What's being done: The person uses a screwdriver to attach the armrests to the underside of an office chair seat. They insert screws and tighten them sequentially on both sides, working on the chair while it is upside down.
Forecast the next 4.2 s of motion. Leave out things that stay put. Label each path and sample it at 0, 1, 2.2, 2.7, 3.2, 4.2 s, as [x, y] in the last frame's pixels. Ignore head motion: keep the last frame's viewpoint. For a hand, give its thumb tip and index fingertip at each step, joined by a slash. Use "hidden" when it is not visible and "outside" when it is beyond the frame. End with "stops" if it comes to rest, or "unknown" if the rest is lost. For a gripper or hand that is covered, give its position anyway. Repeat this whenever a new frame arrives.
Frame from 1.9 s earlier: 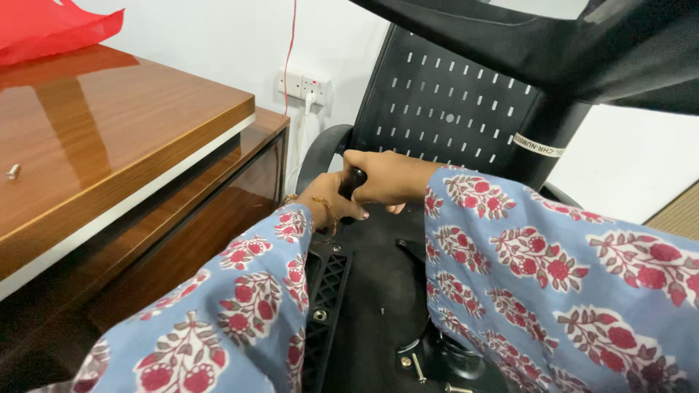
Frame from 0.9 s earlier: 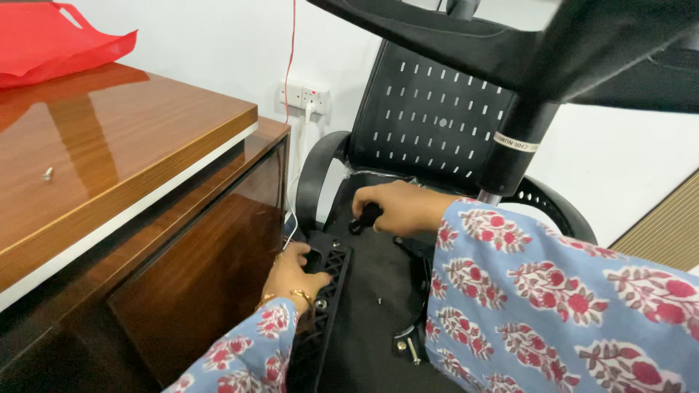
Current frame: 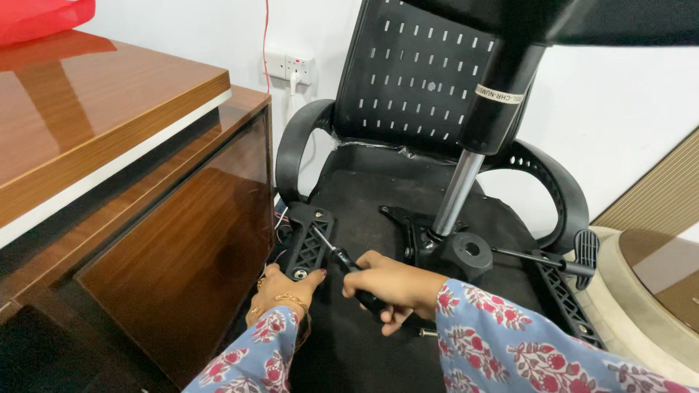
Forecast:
black-handled screwdriver: [349, 269] [362, 250] [352, 203] [346, 188] [345, 190] [344, 195]
left hand: [323, 274]/[272, 270] [322, 271]/[284, 276] [321, 271]/[290, 279] stops
right hand: [349, 292]/[362, 273] [353, 241]/[357, 247] [359, 210]/[352, 199] [358, 190]/[344, 190] [331, 222]/[337, 221] [356, 197]/[348, 194]

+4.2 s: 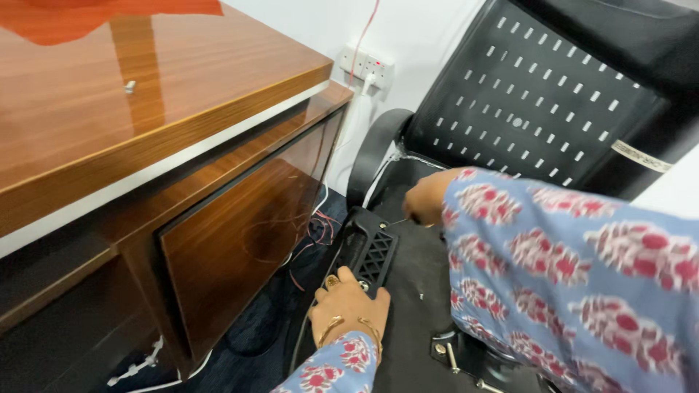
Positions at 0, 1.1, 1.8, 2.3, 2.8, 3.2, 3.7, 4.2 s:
black-handled screwdriver: [414, 216] [423, 290] [401, 294] stops
left hand: [382, 289]/[347, 287] [379, 288]/[338, 275] [396, 240]/[375, 224] [394, 233]/[375, 219] [394, 236]/[373, 228] [392, 235]/[376, 224] [394, 234]/[373, 221] [402, 232]/[376, 221]
right hand: [428, 222]/[417, 216] [413, 276]/[419, 270] [396, 286]/[394, 286] stops

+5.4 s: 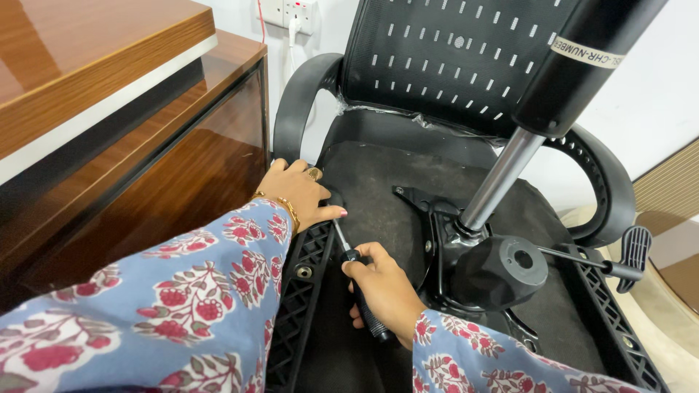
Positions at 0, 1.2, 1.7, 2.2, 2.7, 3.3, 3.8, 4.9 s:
black-handled screwdriver: [356, 270] [379, 210] [360, 153] [345, 155] [344, 151] [337, 145] [342, 146] [333, 147]
left hand: [343, 214]/[320, 202] [334, 291]/[311, 240] [329, 290]/[309, 243] [330, 290]/[310, 246] stops
right hand: [346, 266]/[349, 266] [384, 225]/[392, 202] [371, 125]/[401, 99] [349, 125]/[372, 101] [345, 129]/[362, 99] [334, 115]/[356, 82] [341, 112]/[352, 81] [322, 117]/[331, 100]

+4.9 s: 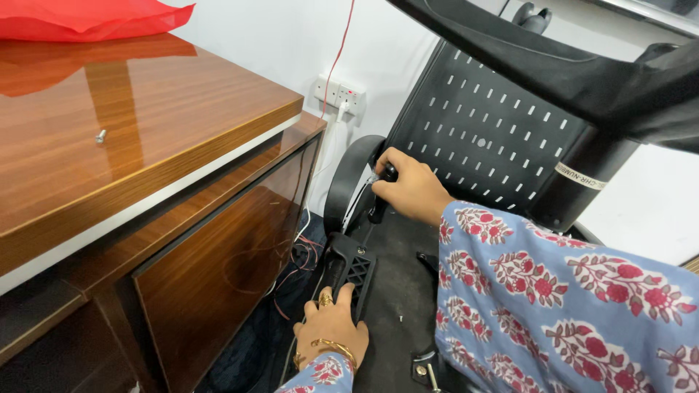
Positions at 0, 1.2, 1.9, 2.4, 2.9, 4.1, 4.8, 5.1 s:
black-handled screwdriver: [379, 207] [387, 209] [382, 209] [384, 213] [382, 213] [399, 284] [399, 240] [391, 251]
right hand: [376, 184]/[383, 172] [389, 188]/[392, 176] [387, 197]/[391, 172] [387, 185]/[406, 171] [382, 201]/[399, 181] [404, 312]/[409, 289] [426, 253]/[402, 234] [389, 267]/[392, 256]

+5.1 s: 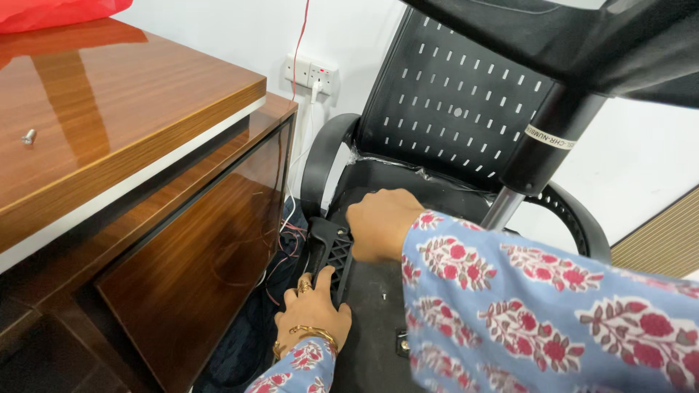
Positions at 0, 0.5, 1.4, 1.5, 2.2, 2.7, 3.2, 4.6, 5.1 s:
black-handled screwdriver: [371, 230] [360, 250] hidden hidden [383, 234] [378, 214] [359, 210] [376, 231] [454, 297]
left hand: [345, 310]/[326, 270] [344, 310]/[326, 269] [346, 306]/[329, 267] [346, 306]/[328, 268] [345, 308]/[325, 268] [346, 309]/[326, 269] [345, 310]/[326, 271] [347, 308]/[326, 269] [381, 327]/[347, 282]
right hand: [370, 247]/[373, 236] [374, 276]/[374, 254] [340, 253]/[342, 236] [335, 255]/[336, 241] [392, 250]/[400, 230] [392, 225]/[391, 204] [360, 210]/[371, 194] [383, 243]/[381, 219] [471, 290]/[492, 271]

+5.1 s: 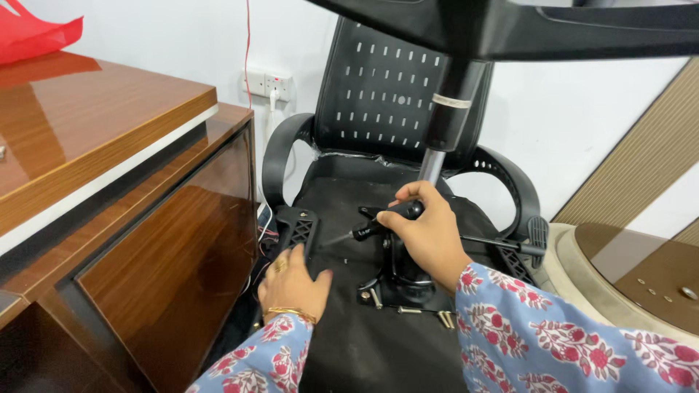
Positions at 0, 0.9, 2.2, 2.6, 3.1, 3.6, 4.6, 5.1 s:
black-handled screwdriver: [374, 226] [572, 232] [590, 230] [575, 225] [550, 226] [568, 216] [569, 200] [579, 214]
left hand: [330, 273]/[297, 243] [526, 266]/[514, 253] [517, 287]/[505, 267] [516, 285]/[505, 265] [531, 270]/[515, 246] [572, 229]/[561, 217] [578, 226]/[557, 207] [576, 238]/[553, 222]
right hand: [384, 217]/[399, 200] [598, 204]/[605, 206] [610, 197]/[632, 201] [586, 194]/[603, 192] [559, 196]/[571, 197] [579, 196]/[579, 196] [571, 194]/[585, 189] [581, 194]/[593, 192]

